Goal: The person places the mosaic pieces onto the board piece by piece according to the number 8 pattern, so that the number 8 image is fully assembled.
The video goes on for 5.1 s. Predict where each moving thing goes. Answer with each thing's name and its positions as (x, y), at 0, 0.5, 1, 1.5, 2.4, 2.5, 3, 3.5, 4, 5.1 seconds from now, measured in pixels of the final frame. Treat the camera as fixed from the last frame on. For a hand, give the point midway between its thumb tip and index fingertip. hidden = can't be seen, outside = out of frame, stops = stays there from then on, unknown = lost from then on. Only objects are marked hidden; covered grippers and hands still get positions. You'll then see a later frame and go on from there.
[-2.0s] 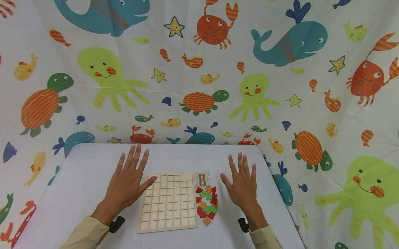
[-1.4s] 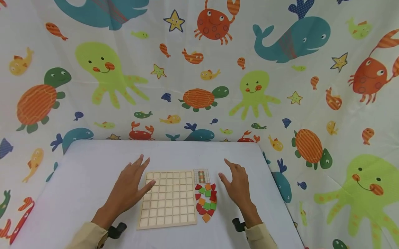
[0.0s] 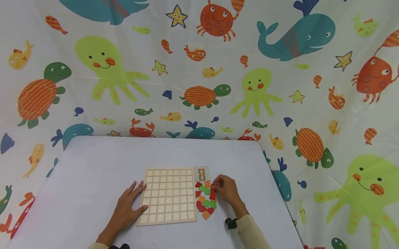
red quarter-circle tile: (214, 186) (215, 187) (207, 182) (193, 181) (165, 178) stops
right hand: (210, 186) (210, 186) (202, 182) (190, 179) (163, 178) (162, 177) (159, 179) (162, 178) (187, 173) (207, 184)

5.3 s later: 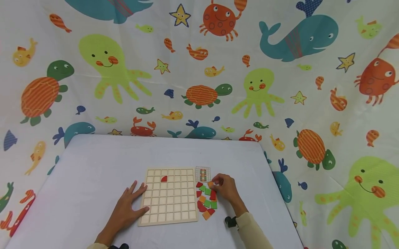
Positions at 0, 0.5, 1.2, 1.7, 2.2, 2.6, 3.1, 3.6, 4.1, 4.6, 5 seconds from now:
orange square tile: (211, 184) (210, 181) (187, 175) (174, 177) stops
red quarter-circle tile: (199, 185) (199, 185) (199, 185) (199, 185) (199, 185) (199, 185) (199, 185) (199, 185) (199, 182) (194, 179) (185, 178)
right hand: (208, 185) (206, 181) (183, 175) (171, 177) (167, 178) (169, 178) (187, 178) (194, 186) (194, 184) (190, 178) (181, 176)

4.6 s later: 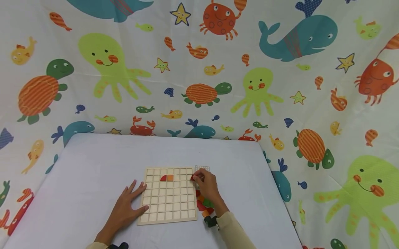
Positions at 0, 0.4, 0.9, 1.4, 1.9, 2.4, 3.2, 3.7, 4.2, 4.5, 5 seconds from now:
red quarter-circle tile: (193, 178) (184, 177) (176, 176) stops
green square tile: (203, 187) (203, 187) (203, 187) (203, 187) hidden hidden (202, 187) (202, 186) (203, 187) (201, 183) (182, 181)
right hand: (189, 177) (180, 176) (171, 175) (171, 176) (175, 177) (192, 179) (197, 186) (197, 188) (199, 187) (197, 183) (179, 181)

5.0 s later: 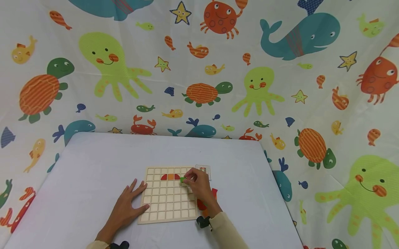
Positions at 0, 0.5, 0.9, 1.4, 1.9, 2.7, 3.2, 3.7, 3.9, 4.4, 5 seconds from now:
green square tile: (183, 180) (168, 182) (164, 183) stops
green square tile: (208, 192) (208, 192) (208, 192) (208, 192) (208, 192) (208, 192) (208, 192) (206, 191) (205, 190) (196, 185) (183, 184)
right hand: (180, 180) (165, 182) (162, 182) (160, 183) (170, 181) (204, 188) (204, 194) (203, 192) (203, 190) (193, 186) (180, 184)

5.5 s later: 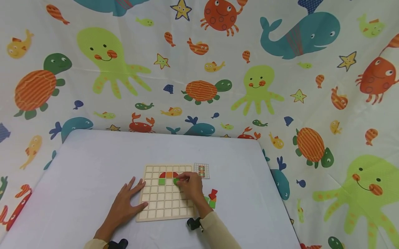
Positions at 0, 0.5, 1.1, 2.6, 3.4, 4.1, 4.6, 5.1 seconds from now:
red quarter-circle tile: hidden hidden hidden (198, 189) (188, 184) (169, 186) (162, 189) (161, 188)
right hand: (173, 181) (172, 181) (174, 181) (193, 191) (185, 185) (166, 186) (159, 189) (158, 188)

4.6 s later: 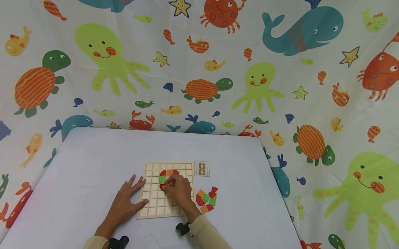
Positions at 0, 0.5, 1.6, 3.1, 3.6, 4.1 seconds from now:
orange square tile: (201, 193) (201, 193) hidden (201, 193) (196, 187) (183, 184)
right hand: (159, 187) (159, 186) (184, 183) (199, 192) (193, 186) (180, 184)

